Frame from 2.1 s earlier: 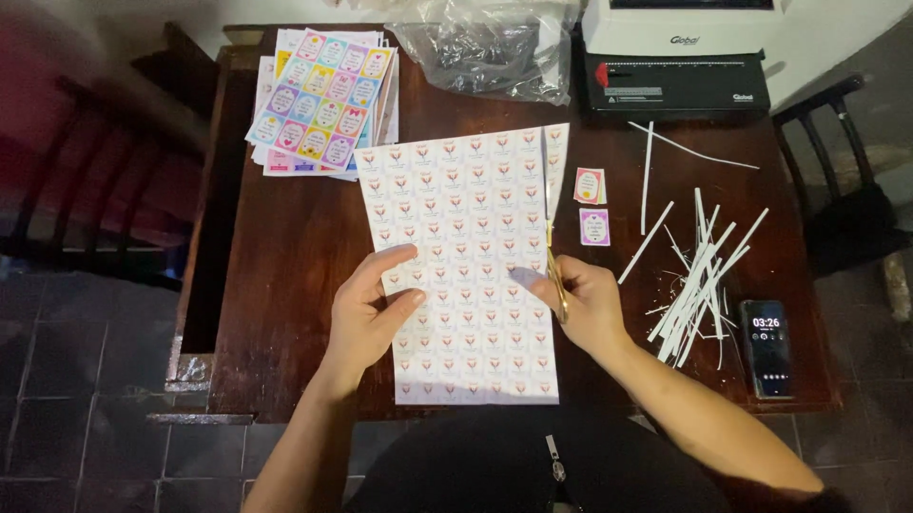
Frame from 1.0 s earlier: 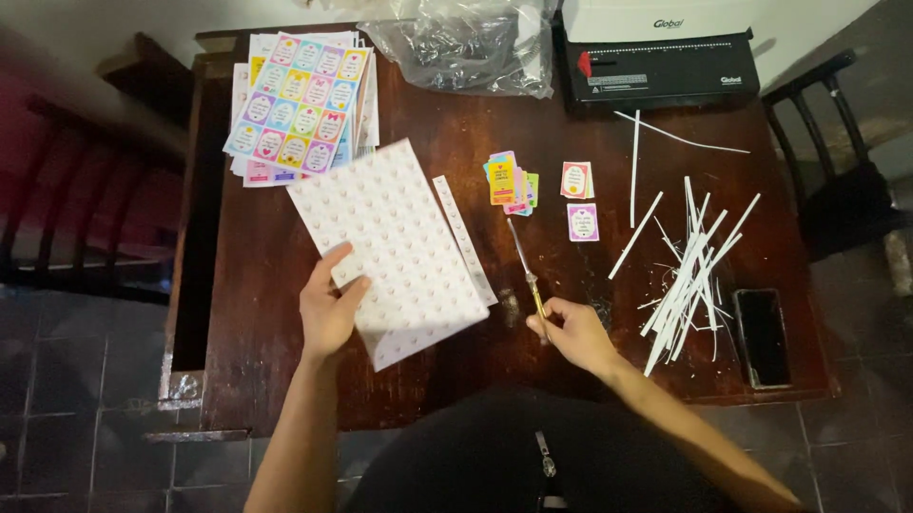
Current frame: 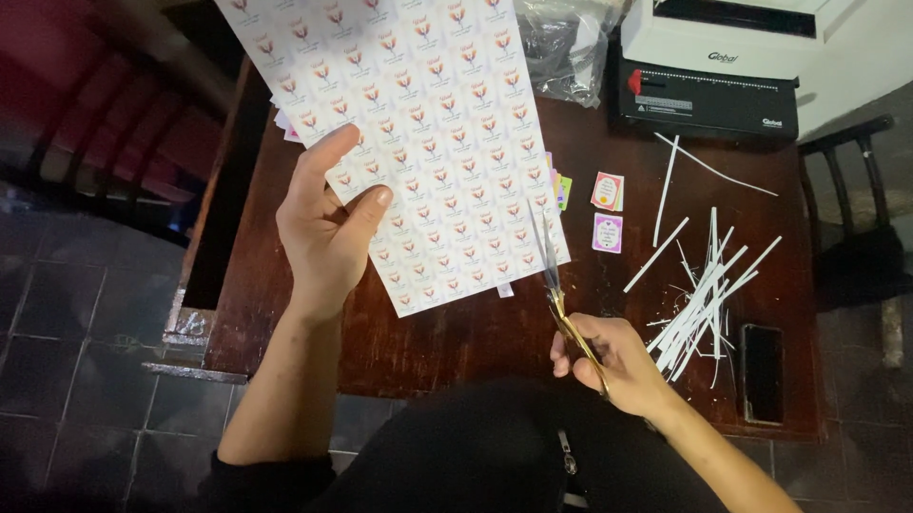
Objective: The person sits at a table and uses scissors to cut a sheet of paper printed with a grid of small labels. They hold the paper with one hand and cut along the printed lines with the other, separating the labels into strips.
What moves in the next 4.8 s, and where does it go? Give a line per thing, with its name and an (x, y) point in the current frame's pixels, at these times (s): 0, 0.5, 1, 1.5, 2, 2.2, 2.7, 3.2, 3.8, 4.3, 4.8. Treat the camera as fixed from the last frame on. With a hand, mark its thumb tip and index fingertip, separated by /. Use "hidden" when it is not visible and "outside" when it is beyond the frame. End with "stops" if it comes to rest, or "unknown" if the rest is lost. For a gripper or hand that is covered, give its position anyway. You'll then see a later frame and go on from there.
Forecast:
white sheet of printed labels: (417, 143) (420, 150) (423, 149) (421, 148) (413, 147) (409, 149) (428, 162) (421, 164) (452, 179) (444, 177) (446, 173)
left hand: (382, 194)/(356, 136) (385, 194)/(356, 135) (387, 194)/(359, 136) (385, 194)/(356, 136) (381, 195)/(351, 135) (380, 194)/(351, 137) (394, 210)/(370, 155) (387, 220)/(369, 167) (413, 227)/(395, 176) stops
right hand: (577, 368)/(560, 361) (578, 371)/(561, 365) (578, 375)/(556, 362) (568, 374)/(565, 371) (556, 372)/(567, 371) (553, 365)/(566, 369) (556, 372)/(564, 369) (603, 358)/(574, 374) (558, 361)/(554, 354) (547, 359)/(557, 357) (544, 351)/(558, 356)

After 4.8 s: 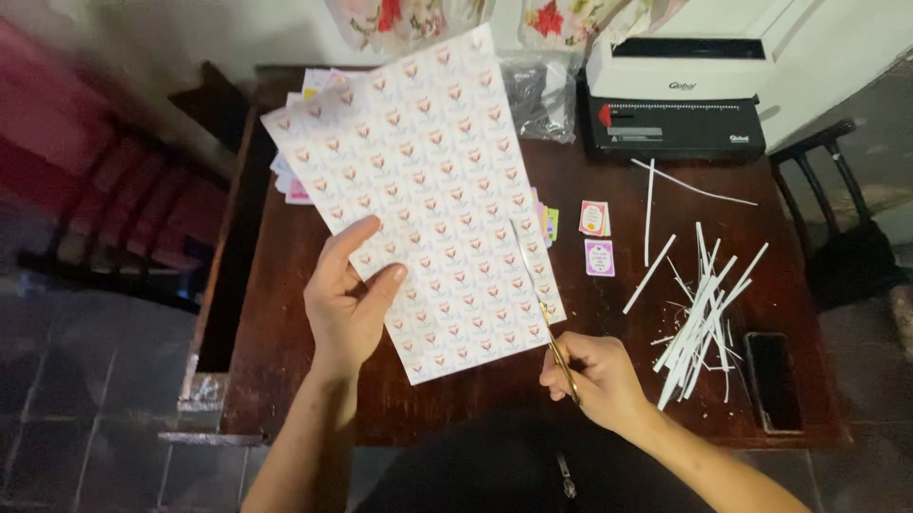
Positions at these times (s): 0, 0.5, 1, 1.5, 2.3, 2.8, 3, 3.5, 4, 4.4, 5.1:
white sheet of printed labels: (425, 217) (439, 238) (446, 252) (445, 251) (464, 274) (470, 277) (471, 277) (466, 277) (469, 292) (465, 292) (448, 299)
gold-handled scissors: (544, 312) (540, 303) (540, 295) (540, 296) (545, 287) (551, 280) (551, 280) (546, 278) (548, 263) (544, 259) (503, 266)
narrow strip of labels: hidden hidden hidden hidden hidden hidden hidden hidden (557, 213) (549, 208) (502, 235)
left hand: (399, 271)/(378, 226) (405, 286)/(389, 243) (416, 296)/(401, 254) (413, 297)/(399, 254) (426, 309)/(416, 264) (435, 313)/(427, 270) (434, 313)/(424, 270) (433, 313)/(423, 271) (438, 322)/(432, 278) (435, 323)/(429, 279) (423, 320)/(416, 281)
right hand: (539, 375)/(554, 378) (546, 366)/(533, 353) (536, 362)/(543, 348) (531, 362)/(551, 357) (535, 354)/(541, 342) (537, 344)/(548, 338) (533, 342)/(549, 339) (528, 339)/(546, 340) (534, 325)/(546, 326) (524, 321)/(546, 327) (495, 298)/(499, 308)

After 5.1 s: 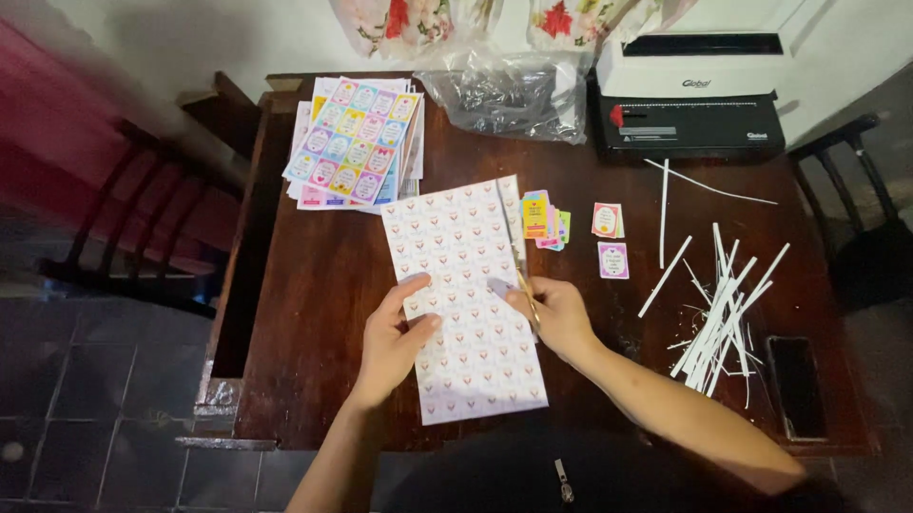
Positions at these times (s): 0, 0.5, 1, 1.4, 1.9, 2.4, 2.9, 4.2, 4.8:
white sheet of printed labels: (462, 299) (450, 310) (437, 261) (423, 180) (439, 177) (444, 177) (443, 178) (432, 180) (435, 181)
gold-handled scissors: (518, 265) (492, 271) (519, 253) (578, 269) (559, 326) stops
narrow strip of labels: (516, 235) (501, 287) (499, 307) (496, 332) stops
left hand: (437, 320)/(430, 281) (430, 321)/(424, 294) (417, 288)/(408, 263) (434, 287)/(416, 247) (445, 276)/(425, 232) (446, 278)/(427, 234) (444, 277)/(426, 233) stops
right hand: (509, 298)/(514, 308) (485, 294)/(490, 306) (503, 300)/(511, 303) (571, 338)/(575, 328) (579, 406)/(561, 381) (576, 408)/(561, 384) (568, 404)/(562, 381) (551, 385)/(566, 389) (598, 382)/(575, 393)

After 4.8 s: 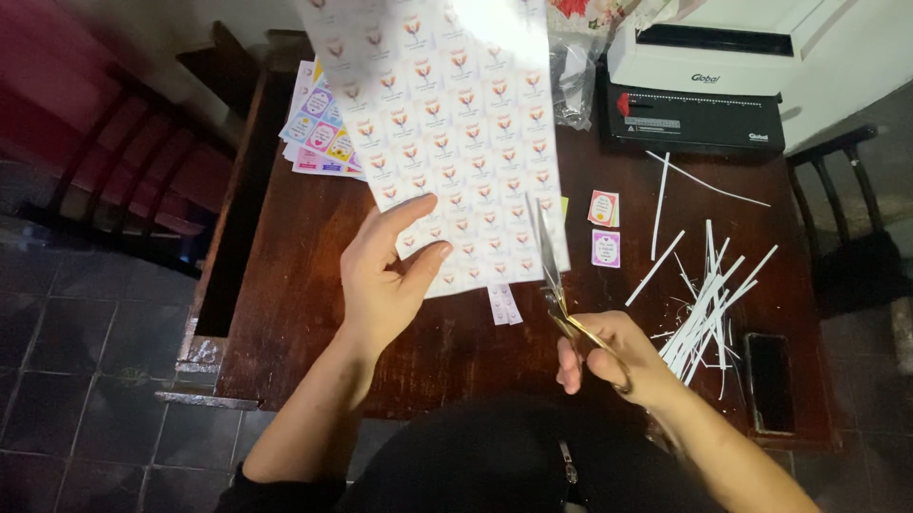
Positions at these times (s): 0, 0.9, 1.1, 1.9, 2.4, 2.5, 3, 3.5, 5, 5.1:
white sheet of printed labels: (449, 143) (470, 182) (470, 185) (470, 195) (472, 199) (470, 199) (462, 228) (466, 244) (481, 265) (481, 266)
gold-handled scissors: (556, 301) (548, 287) (548, 288) (543, 291) (544, 293) (543, 294) (529, 301) (528, 297) stops
left hand: (446, 248)/(432, 201) (463, 280)/(456, 237) (462, 281)/(457, 239) (465, 287)/(460, 246) (465, 289)/(459, 249) (465, 289)/(459, 249) (443, 269)/(436, 235) (451, 284)/(448, 249) (464, 303)/(463, 269) (464, 303)/(462, 270)
right hand: (599, 357)/(571, 368) (544, 339)/(541, 341) (551, 342)/(535, 338) (537, 339)/(541, 351) (535, 340)/(544, 353) (534, 342)/(543, 355) (529, 345)/(536, 359) (531, 332)/(530, 350) (523, 337)/(536, 352) (522, 338)/(528, 349)

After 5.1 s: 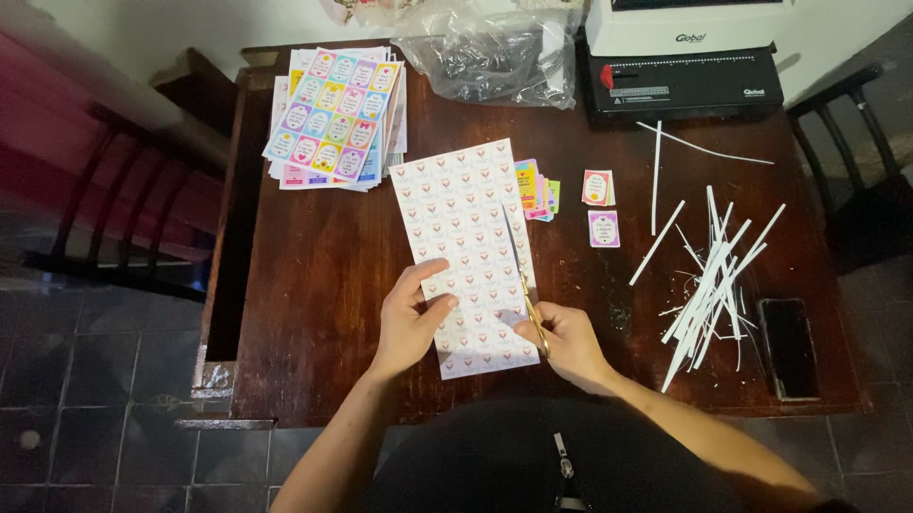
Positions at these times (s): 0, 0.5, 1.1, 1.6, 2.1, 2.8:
white sheet of printed labels: (465, 259) (468, 275) (465, 274) (453, 277) (450, 284) (406, 254)
gold-handled scissors: (524, 281) (520, 267) (518, 267) (504, 252) (495, 249) (492, 231)
narrow strip of labels: hidden (525, 247) (519, 237) (501, 224) (490, 222) (478, 257)
left hand: (452, 299)/(447, 266) (455, 312)/(452, 277) (452, 309)/(450, 274) (442, 310)/(437, 276) (438, 315)/(433, 281) (402, 287)/(392, 258)
right hand: (516, 327)/(524, 337) (513, 306)/(516, 315) (507, 305)/(511, 314) (494, 288)/(502, 299) (487, 278)/(489, 290) (487, 270)/(500, 284)

